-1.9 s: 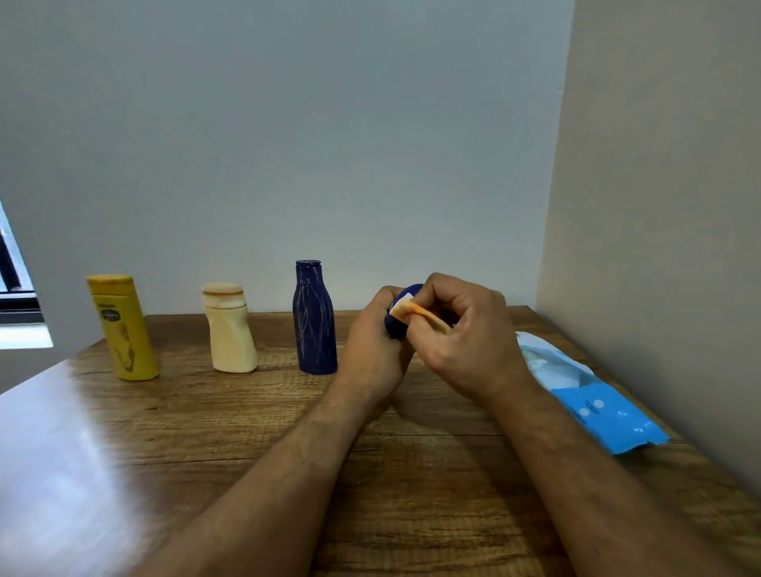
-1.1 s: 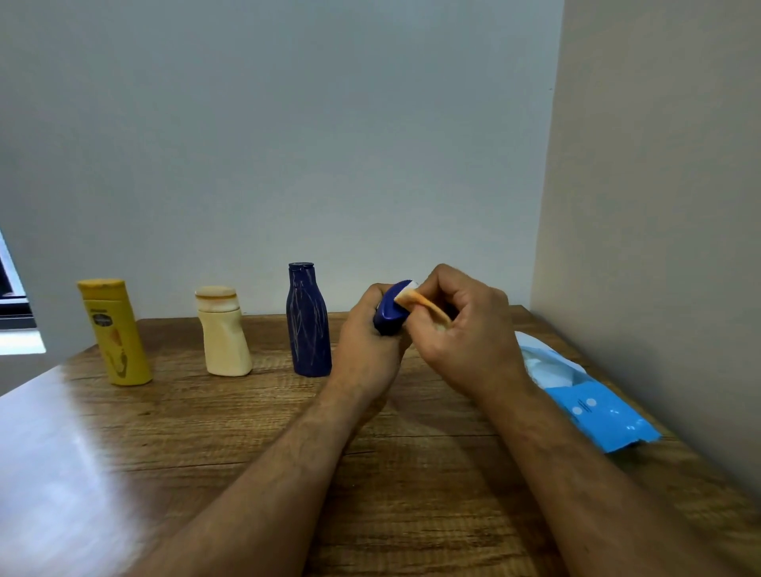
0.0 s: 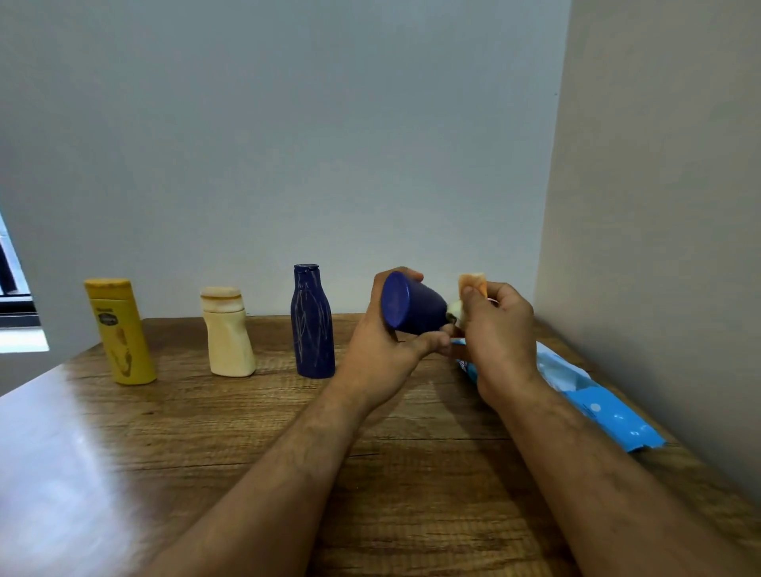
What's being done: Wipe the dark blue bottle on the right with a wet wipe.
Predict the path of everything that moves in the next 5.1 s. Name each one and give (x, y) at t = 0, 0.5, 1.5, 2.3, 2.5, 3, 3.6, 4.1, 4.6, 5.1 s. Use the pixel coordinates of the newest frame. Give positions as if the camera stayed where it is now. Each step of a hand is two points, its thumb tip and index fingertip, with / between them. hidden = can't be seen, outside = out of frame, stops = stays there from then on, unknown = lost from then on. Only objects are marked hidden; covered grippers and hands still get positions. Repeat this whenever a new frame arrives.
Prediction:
dark blue bottle: (415, 305) (433, 331) (405, 313) (404, 322) (415, 320) (404, 321) (398, 317) (393, 318) (400, 319) (400, 318)
folded white and orange wet wipe: (471, 285) (459, 278) (442, 276) (411, 308) (429, 287) (434, 287) (436, 291) (431, 298) (424, 302) (419, 305)
left hand: (447, 340)/(423, 279) (447, 316)/(426, 311) (409, 335)/(409, 269) (429, 331)/(407, 271) (449, 340)/(417, 279) (440, 332)/(409, 292) (422, 340)/(384, 305) (414, 352)/(375, 316) (420, 350)/(387, 325) (419, 355)/(393, 330)
right hand: (473, 277)/(468, 276) (460, 271)/(453, 272) (444, 276)/(436, 270) (410, 308)/(400, 299) (427, 286)/(422, 277) (435, 288)/(430, 280) (435, 288)/(430, 285) (431, 296)/(425, 295) (423, 299)/(419, 302) (416, 300)/(414, 301)

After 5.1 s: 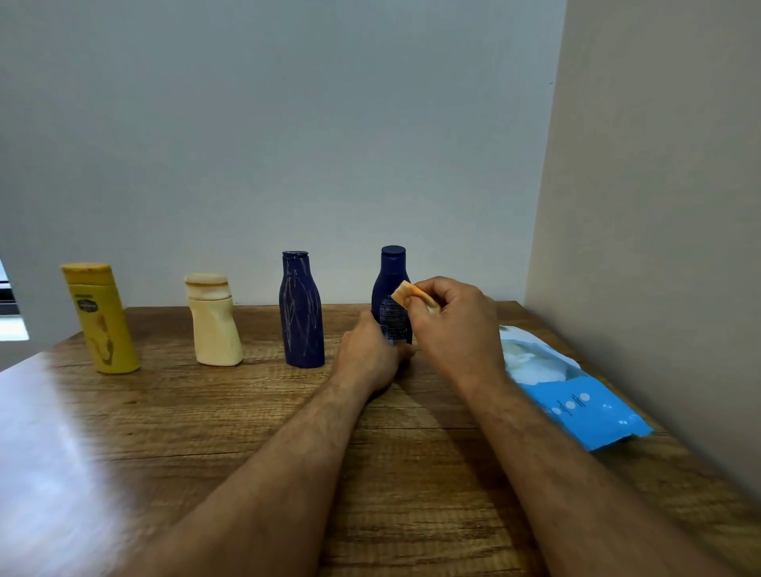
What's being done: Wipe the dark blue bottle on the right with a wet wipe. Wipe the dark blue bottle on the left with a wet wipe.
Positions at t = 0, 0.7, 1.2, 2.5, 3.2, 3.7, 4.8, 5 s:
dark blue bottle: (390, 306) (395, 306) (356, 254) stops
dark blue bottle: (301, 310) (301, 310) (301, 310) (299, 301) (323, 311) (295, 296) (311, 319) (294, 304)
folded white and orange wet wipe: (410, 294) (408, 294) (408, 296) (341, 285) (360, 275) (320, 324) (321, 307) (297, 344)
left hand: (410, 345)/(385, 320) (413, 350)/(392, 330) (404, 360)/(365, 335) (330, 315)/(278, 284) (363, 327)/(339, 289) (271, 265)/(318, 270) (308, 276)/(346, 294) (272, 270)/(321, 286)
right hand: (408, 289)/(405, 290) (406, 291)/(406, 289) (405, 293)/(404, 294) (340, 285)/(332, 276) (365, 276)/(357, 262) (326, 332)/(309, 318) (320, 312)/(311, 303) (299, 347)/(285, 331)

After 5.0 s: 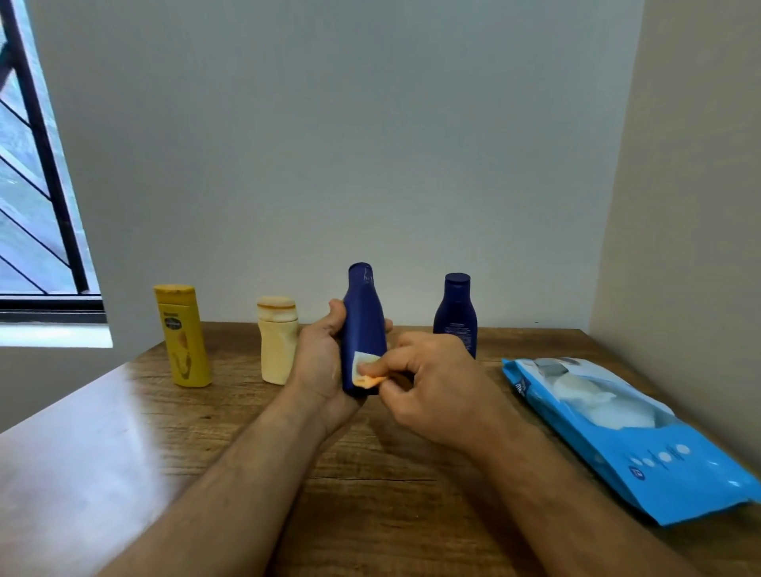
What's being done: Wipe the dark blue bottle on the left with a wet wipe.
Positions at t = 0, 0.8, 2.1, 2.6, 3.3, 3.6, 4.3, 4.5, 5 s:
dark blue bottle: (363, 331) (380, 346) (387, 343) (379, 326) (385, 330) (392, 343) (388, 333) (379, 327) (370, 322)
folded white and orange wet wipe: (366, 371) (385, 331) (400, 315) (388, 347) (383, 342) (401, 317) (386, 334) (374, 381) (381, 349)
left hand: (341, 296)/(388, 313) (378, 300)/(414, 312) (384, 316)/(404, 316) (363, 301)/(400, 310) (372, 306)/(410, 313) (384, 311)/(420, 321) (390, 304)/(414, 319) (381, 301)/(396, 317) (373, 289)/(381, 302)
right hand: (369, 375)/(355, 358) (392, 333)/(382, 318) (407, 321)/(396, 307) (397, 347)/(380, 344) (391, 342)/(375, 335) (405, 324)/(397, 312) (387, 339)/(376, 324) (378, 377)/(358, 372) (389, 352)/(364, 332)

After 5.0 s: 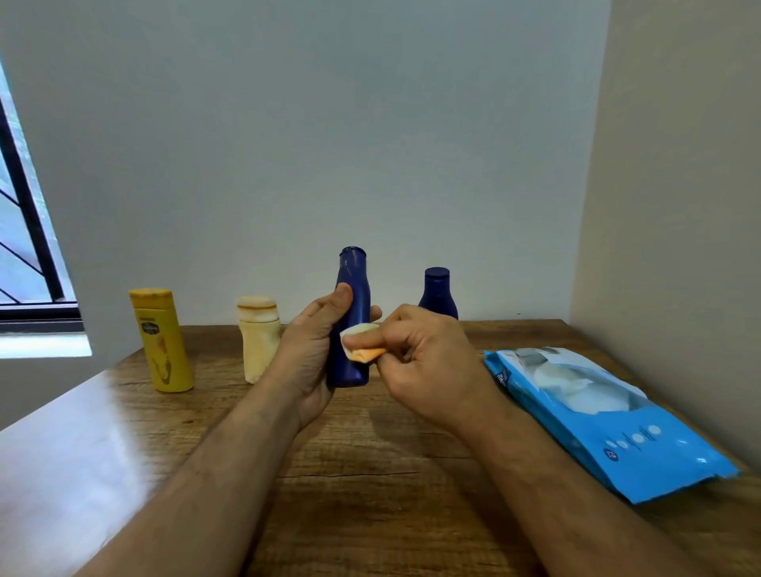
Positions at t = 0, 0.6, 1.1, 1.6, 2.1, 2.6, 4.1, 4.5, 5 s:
dark blue bottle: (351, 319) (378, 332) (380, 343) (385, 339) (375, 321) (371, 318) (376, 320) (382, 338) (379, 337)
folded white and orange wet wipe: (360, 345) (393, 296) (387, 303) (406, 285) (404, 298) (392, 290) (398, 283) (414, 281) (410, 280)
left hand: (351, 286)/(362, 298) (363, 291)/(391, 293) (371, 306)/(408, 315) (404, 345)/(406, 300) (412, 337)/(381, 279) (385, 326)/(373, 280) (391, 332)/(373, 283) (400, 318)/(402, 302) (373, 299)/(401, 296)
right hand: (368, 348)/(343, 329) (404, 302)/(394, 280) (395, 304)/(382, 291) (412, 291)/(405, 278) (412, 304)/(403, 288) (400, 297)/(397, 284) (408, 298)/(400, 267) (421, 286)/(411, 273) (418, 281)/(409, 271)

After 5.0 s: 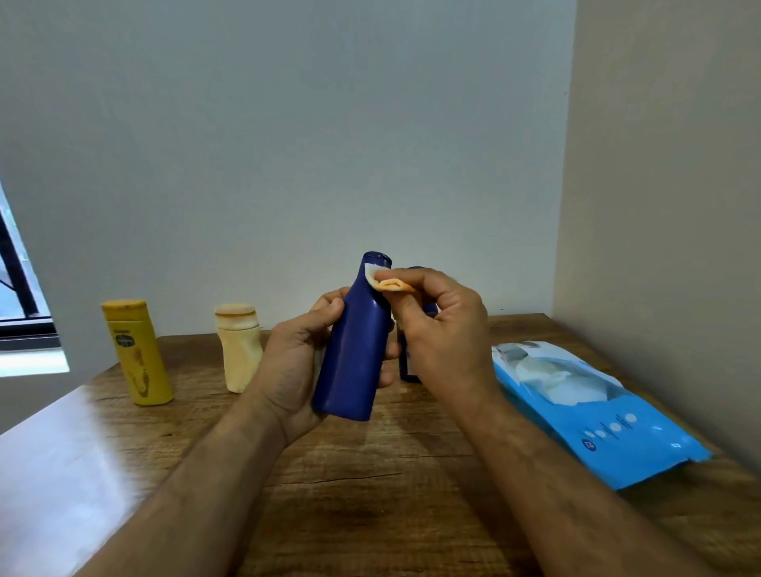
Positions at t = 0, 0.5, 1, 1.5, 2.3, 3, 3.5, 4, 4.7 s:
dark blue bottle: (357, 339) (356, 338) (352, 335) (349, 325) (346, 324) (360, 338) (359, 338) (342, 337) (340, 319)
folded white and orange wet wipe: (384, 281) (372, 303) (367, 303) (383, 288) (390, 289) (369, 290) (374, 303) (365, 323) (375, 292)
left hand: (348, 301)/(377, 297) (393, 350)/(382, 294) (383, 348)/(365, 278) (377, 351)/(363, 284) (356, 361)/(363, 295) (394, 352)/(377, 290) (397, 348)/(373, 289) (334, 313)/(359, 317) (322, 311)/(340, 280)
right hand: (392, 282)/(383, 272) (377, 302)/(368, 291) (379, 305)/(367, 288) (398, 287)/(386, 268) (390, 292)/(382, 280) (374, 293)/(368, 278) (382, 309)/(372, 298) (369, 326)/(364, 324) (374, 294)/(365, 283)

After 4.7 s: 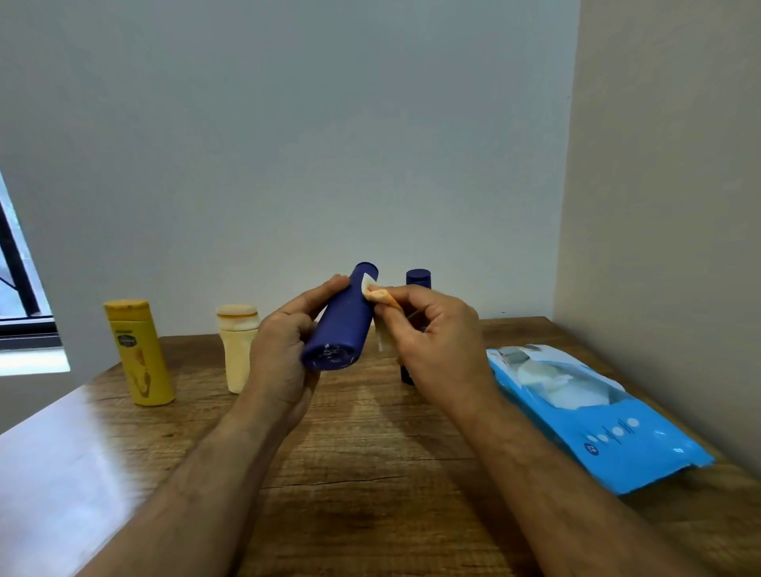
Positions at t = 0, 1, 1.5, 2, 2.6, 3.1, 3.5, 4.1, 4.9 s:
dark blue bottle: (342, 321) (336, 340) (367, 318) (357, 312) (339, 325) (335, 305) (345, 309) (346, 299) (331, 339)
folded white and orange wet wipe: (378, 294) (352, 319) (344, 334) (336, 339) (356, 316) (378, 316) (386, 329) (386, 307) (405, 315)
left hand: (325, 313)/(343, 282) (358, 348)/(363, 328) (353, 352)/(361, 327) (359, 346)/(361, 319) (367, 337)/(371, 308) (378, 329)/(369, 305) (336, 296)/(303, 258) (352, 305)/(351, 297) (344, 336)/(314, 306)
right hand: (377, 296)/(368, 285) (360, 330)/(345, 312) (350, 343)/(336, 326) (348, 343)/(332, 328) (363, 326)/(354, 312) (371, 309)/(365, 307) (377, 314)/(375, 322) (386, 296)/(378, 292) (403, 303)/(399, 295)

